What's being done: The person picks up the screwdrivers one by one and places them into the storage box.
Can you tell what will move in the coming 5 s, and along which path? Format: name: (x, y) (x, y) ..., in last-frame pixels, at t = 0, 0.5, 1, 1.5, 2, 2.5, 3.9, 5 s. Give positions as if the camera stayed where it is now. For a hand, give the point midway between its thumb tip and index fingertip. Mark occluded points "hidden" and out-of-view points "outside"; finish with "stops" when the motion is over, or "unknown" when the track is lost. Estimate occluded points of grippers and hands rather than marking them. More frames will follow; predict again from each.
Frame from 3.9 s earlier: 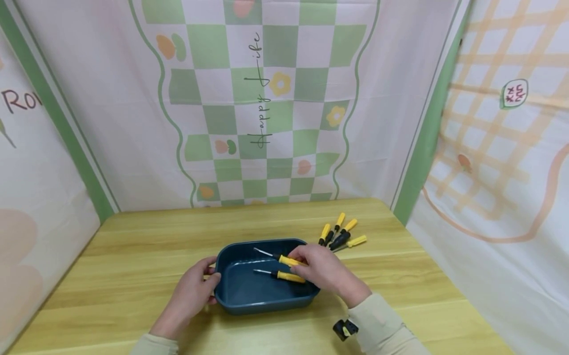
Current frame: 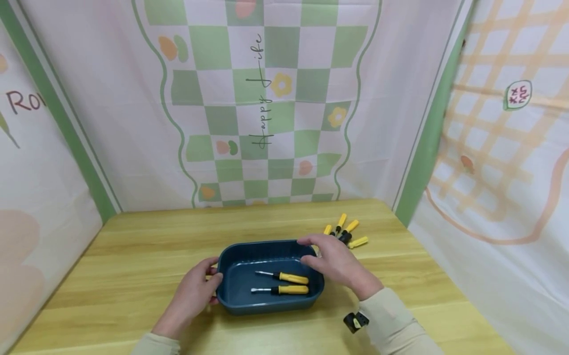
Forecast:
right hand: (311, 250) (326, 238) (338, 232) (350, 226) (358, 226) (360, 231) (363, 247) (365, 254)

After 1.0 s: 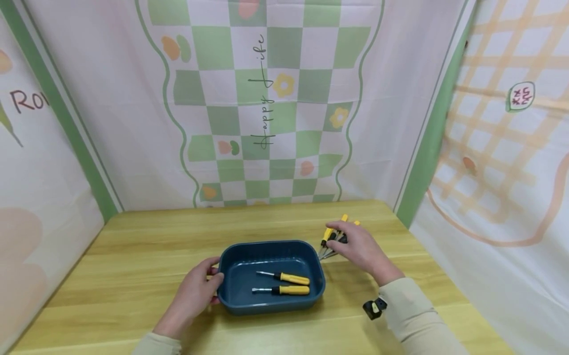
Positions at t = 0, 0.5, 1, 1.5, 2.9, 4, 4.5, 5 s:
long screwdriver with all-yellow handle: (355, 245) (355, 245) (355, 245) (355, 245) (353, 246) (355, 254) (357, 257) (357, 262)
right hand: (339, 233) (351, 226) (359, 227) (361, 232) (365, 248) (367, 255) (368, 259) (370, 263)

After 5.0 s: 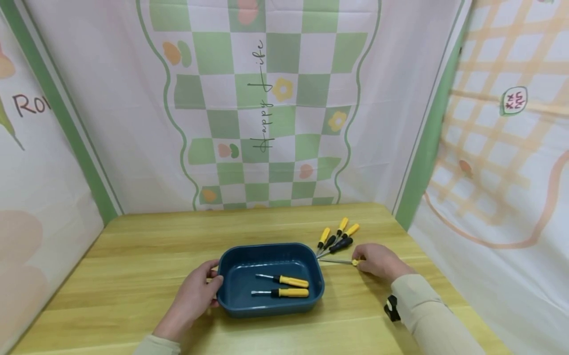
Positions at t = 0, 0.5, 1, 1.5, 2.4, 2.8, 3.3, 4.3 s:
long screwdriver with all-yellow handle: (355, 262) (356, 266) (357, 268) (356, 267) (355, 263) (354, 262) (352, 257) (344, 252)
right hand: (368, 265) (371, 268) (371, 271) (370, 271) (366, 267) (366, 265) (364, 261) (356, 255)

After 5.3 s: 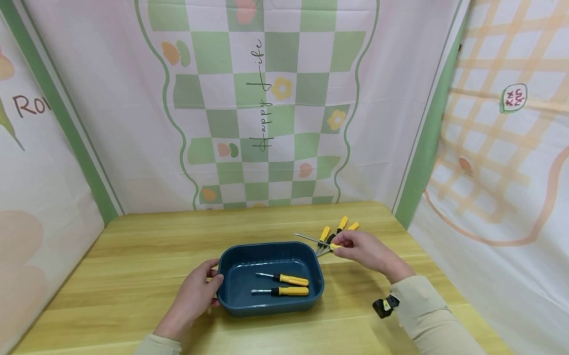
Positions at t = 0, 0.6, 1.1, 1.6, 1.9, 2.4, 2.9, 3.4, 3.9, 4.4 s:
long screwdriver with all-yellow handle: (333, 246) (328, 245) (325, 246) (322, 246) (319, 247) (315, 248) (310, 250) (309, 251) stops
right hand: (345, 248) (341, 248) (338, 248) (335, 248) (333, 249) (328, 249) (324, 251) stops

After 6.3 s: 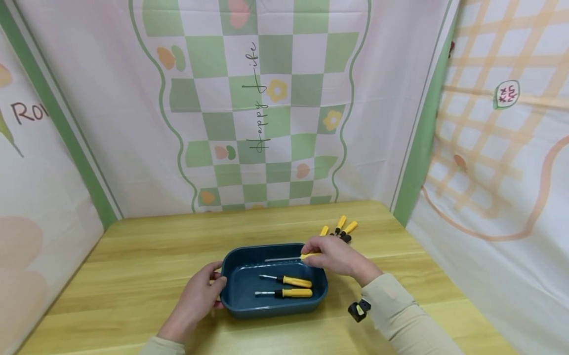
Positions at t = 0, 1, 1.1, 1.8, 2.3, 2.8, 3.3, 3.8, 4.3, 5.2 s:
long screwdriver with all-yellow handle: (302, 257) (298, 262) (298, 262) (295, 263) (286, 272) stops
right hand: (315, 258) (310, 261) (310, 261) (307, 260) (306, 257) (308, 254) (311, 250) (317, 238) (328, 228) (342, 221)

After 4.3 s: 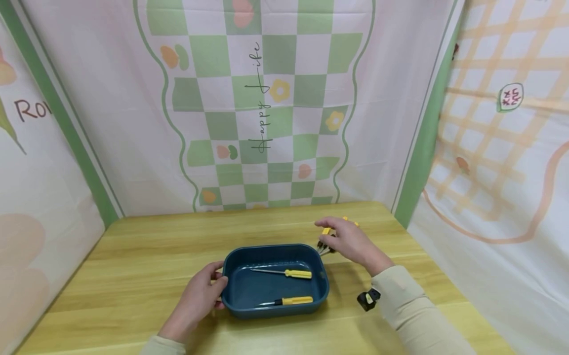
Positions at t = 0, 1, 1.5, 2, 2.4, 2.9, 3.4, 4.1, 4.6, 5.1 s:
right hand: (329, 229) (344, 222) (347, 224) (348, 228) (348, 231) (347, 236) (346, 241) (347, 246) (348, 248) (348, 251)

